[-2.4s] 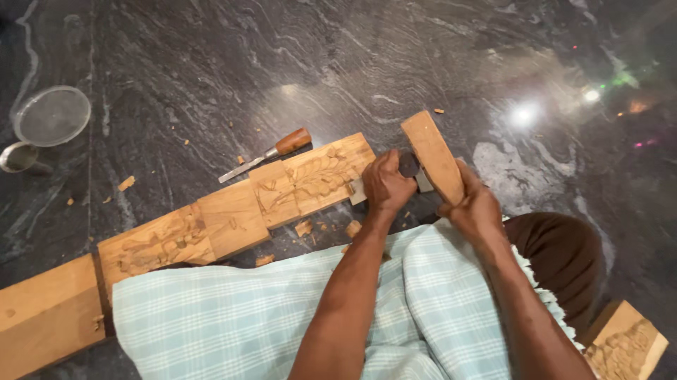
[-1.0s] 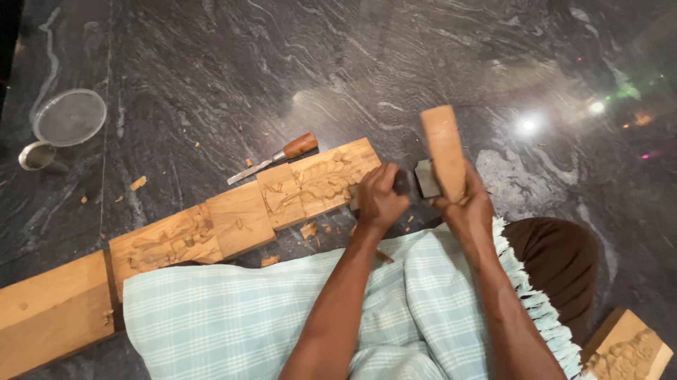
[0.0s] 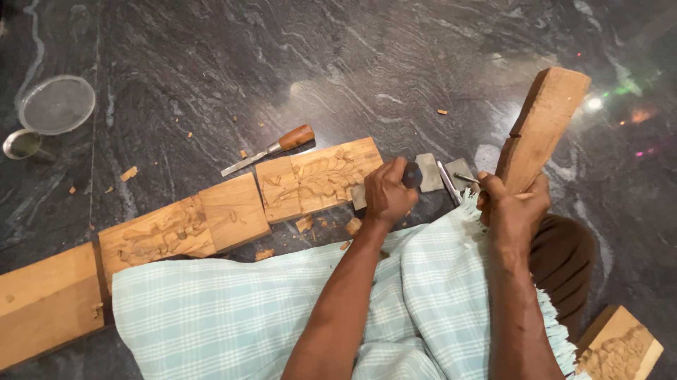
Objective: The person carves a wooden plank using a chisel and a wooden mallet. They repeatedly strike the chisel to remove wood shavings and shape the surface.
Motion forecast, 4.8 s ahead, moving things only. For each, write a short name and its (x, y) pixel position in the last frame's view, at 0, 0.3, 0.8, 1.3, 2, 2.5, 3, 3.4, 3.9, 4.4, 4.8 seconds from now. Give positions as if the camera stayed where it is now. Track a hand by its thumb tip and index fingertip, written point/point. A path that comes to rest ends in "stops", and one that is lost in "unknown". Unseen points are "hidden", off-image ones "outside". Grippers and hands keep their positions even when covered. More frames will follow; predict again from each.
wooden block mallet: (534, 139) (455, 154) (532, 135) (432, 161) (438, 154) (463, 148) (494, 150) (488, 147) (492, 139) (423, 164) (423, 159)
wide chisel with dark handle: (386, 186) (382, 185) (383, 183) (376, 181) (377, 180) (371, 187) (397, 198) (374, 186) (373, 184) stops
left hand: (411, 177)/(404, 174) (409, 170)/(402, 170) (409, 177)/(404, 168) (400, 171)/(396, 153) (402, 173)/(397, 164) (392, 185)/(388, 178) (415, 201)/(419, 189) (397, 182)/(396, 172) (400, 178)/(395, 171) (396, 182)/(390, 170) (393, 172)/(388, 164)
right hand: (483, 174)/(507, 169) (442, 198)/(464, 172) (470, 180)/(488, 173) (431, 192)/(452, 166) (435, 196)/(451, 163) (437, 187)/(455, 165) (459, 176)/(471, 179) (456, 175)/(468, 177) (450, 183)/(472, 167) (431, 209)/(453, 170) (425, 202)/(446, 160)

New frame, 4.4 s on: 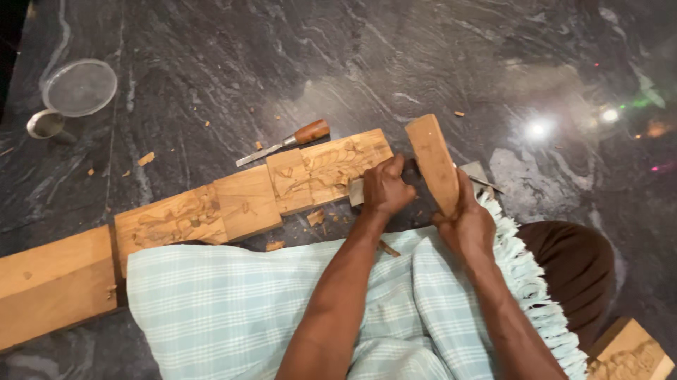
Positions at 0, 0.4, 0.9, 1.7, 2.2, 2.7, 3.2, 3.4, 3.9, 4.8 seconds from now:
wooden block mallet: (435, 166) (434, 160) (482, 140) (442, 157) (483, 145) (506, 148) (505, 147) (433, 167) (469, 138) (507, 137)
wide chisel with dark handle: (382, 183) (380, 180) (377, 182) (378, 184) (385, 198) (378, 197) (376, 187) (373, 186) (360, 186) (378, 182)
left hand: (406, 182)/(401, 170) (404, 173)/(399, 164) (398, 175)/(394, 165) (406, 174)/(398, 171) (414, 199)/(412, 191) (400, 199)/(401, 190) (401, 180)/(397, 173) (397, 187)/(394, 173) (386, 183)/(389, 170) (400, 177)/(398, 167)
right hand: (441, 210)/(465, 173) (434, 203)/(457, 162) (449, 183)/(466, 153) (432, 199)/(454, 160) (450, 182)/(472, 161) (464, 183)/(488, 170) (457, 187)/(484, 168) (420, 209)/(450, 171) (436, 185)/(474, 148) (455, 176)/(486, 163)

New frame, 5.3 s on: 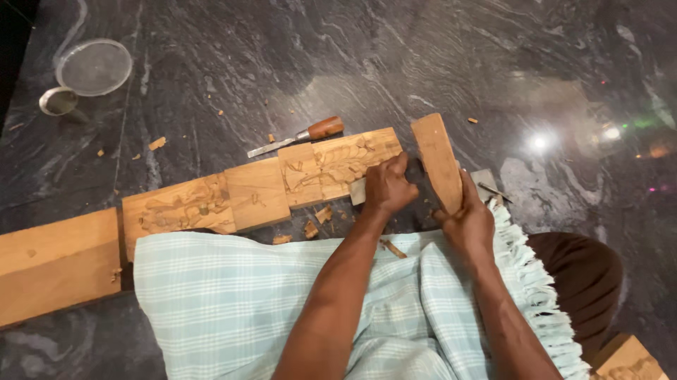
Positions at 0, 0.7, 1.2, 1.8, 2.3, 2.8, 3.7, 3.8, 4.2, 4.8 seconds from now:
wooden block mallet: (440, 165) (513, 155) (514, 153) (482, 154) (434, 164) (516, 153) (511, 145) (440, 165) (505, 147) (502, 147)
wide chisel with dark handle: (384, 182) (384, 200) (382, 185) (384, 181) (361, 186) (390, 182) (388, 180) (384, 182) (407, 195) (390, 183)
left hand: (406, 180)/(405, 167) (409, 199)/(409, 189) (407, 178)/(404, 170) (406, 178)/(403, 164) (396, 182)/(393, 173) (418, 177)/(415, 168) (413, 174)/(411, 163) (407, 175)/(405, 163) (429, 192)/(430, 179) (413, 179)/(412, 167)
right hand: (445, 206)/(468, 174) (468, 184)/(493, 172) (470, 185)/(493, 176) (439, 198)/(465, 171) (425, 209)/(451, 169) (476, 188)/(500, 175) (465, 193)/(492, 164) (443, 205)/(467, 169) (464, 185)/(499, 160) (459, 185)/(498, 156)

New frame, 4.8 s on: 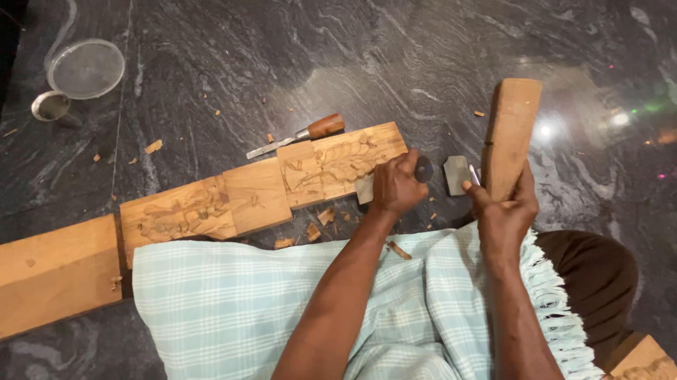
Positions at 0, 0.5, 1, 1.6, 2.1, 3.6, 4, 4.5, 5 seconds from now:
wooden block mallet: (511, 141) (441, 162) (520, 146) (476, 150) (465, 152) (536, 162) (531, 156) (514, 145) (473, 152)
wide chisel with dark handle: (392, 180) (379, 183) (405, 197) (390, 181) (381, 182) (409, 182) (404, 177) (398, 177) (396, 178)
left hand: (416, 176)/(415, 163) (411, 177)/(406, 165) (433, 208)/(433, 189) (414, 178)/(411, 161) (409, 178)/(403, 169) (442, 182)/(435, 168) (435, 167)/(426, 162) (428, 170)/(420, 162) (427, 172)/(418, 159)
right hand: (465, 183)/(506, 151) (438, 206)/(469, 162) (477, 183)/(504, 163) (449, 196)/(483, 157) (439, 204)/(479, 162) (501, 185)/(502, 189) (490, 185)/(499, 188) (471, 187)/(495, 161) (452, 197)/(480, 163)

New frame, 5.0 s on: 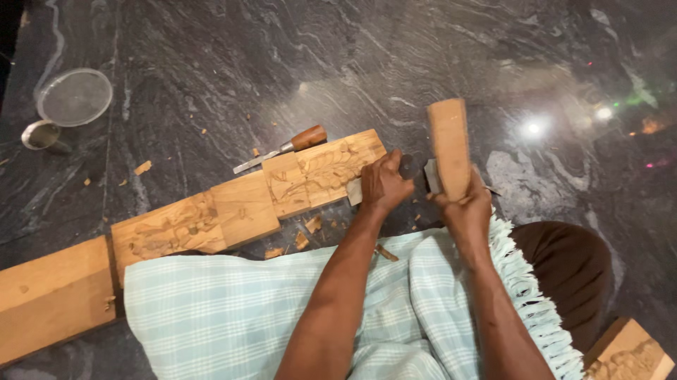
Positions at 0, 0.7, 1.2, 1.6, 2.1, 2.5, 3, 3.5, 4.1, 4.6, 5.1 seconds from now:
wooden block mallet: (451, 151) (454, 148) (475, 145) (485, 139) (479, 136) (431, 161) (475, 140) (456, 145) (459, 147) (442, 150) (474, 144)
wide chisel with dark handle: (380, 180) (375, 180) (396, 190) (380, 178) (381, 178) (379, 180) (378, 180) (375, 180) (373, 181) (363, 181) (375, 183)
left hand: (409, 173)/(400, 161) (400, 175)/(392, 161) (424, 188)/(418, 175) (407, 168)/(399, 161) (408, 172)/(400, 164) (406, 174)/(399, 161) (403, 175)/(396, 163) (407, 174)/(395, 164) (398, 176)/(392, 166) (397, 172)/(385, 164) (403, 179)/(397, 167)
right hand: (434, 196)/(458, 161) (429, 194)/(455, 156) (446, 185)/(472, 156) (451, 180)/(477, 152) (445, 185)/(476, 151) (438, 202)/(457, 161) (446, 177)/(458, 154) (439, 190)/(460, 157) (430, 194)/(451, 161) (428, 196)/(451, 159) (441, 181)/(463, 162)

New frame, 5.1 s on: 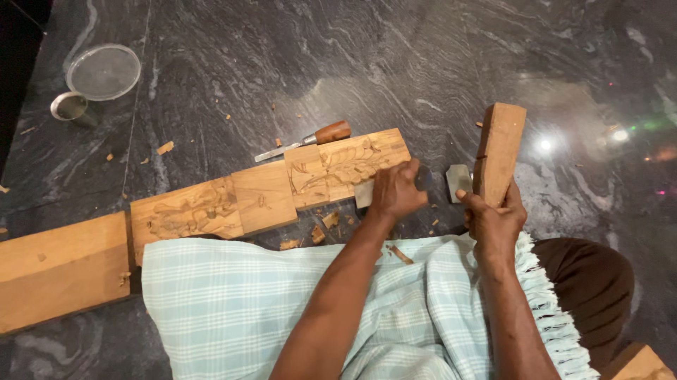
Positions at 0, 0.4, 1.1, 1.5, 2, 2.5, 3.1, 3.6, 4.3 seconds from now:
wooden block mallet: (498, 157) (447, 168) (458, 161) (510, 158) (451, 166) (428, 174) (486, 157) (463, 156) (425, 178)
wide chisel with dark handle: (391, 187) (390, 184) (378, 183) (395, 190) (387, 183) (371, 184) (390, 185) (387, 181) (367, 189)
left hand: (420, 186)/(415, 174) (421, 178)/(415, 169) (411, 181)/(402, 172) (424, 188)/(419, 178) (416, 175)/(409, 169) (406, 178)/(405, 166) (417, 186)/(415, 170) (414, 172)/(409, 165) (397, 183)/(394, 166)
right hand: (461, 192)/(485, 174) (440, 207)/(473, 168) (442, 205)/(465, 173) (468, 192)/(496, 173) (440, 211)/(473, 172) (432, 218)/(456, 175) (452, 196)/(480, 169) (439, 203)/(470, 166) (428, 219)/(452, 179)

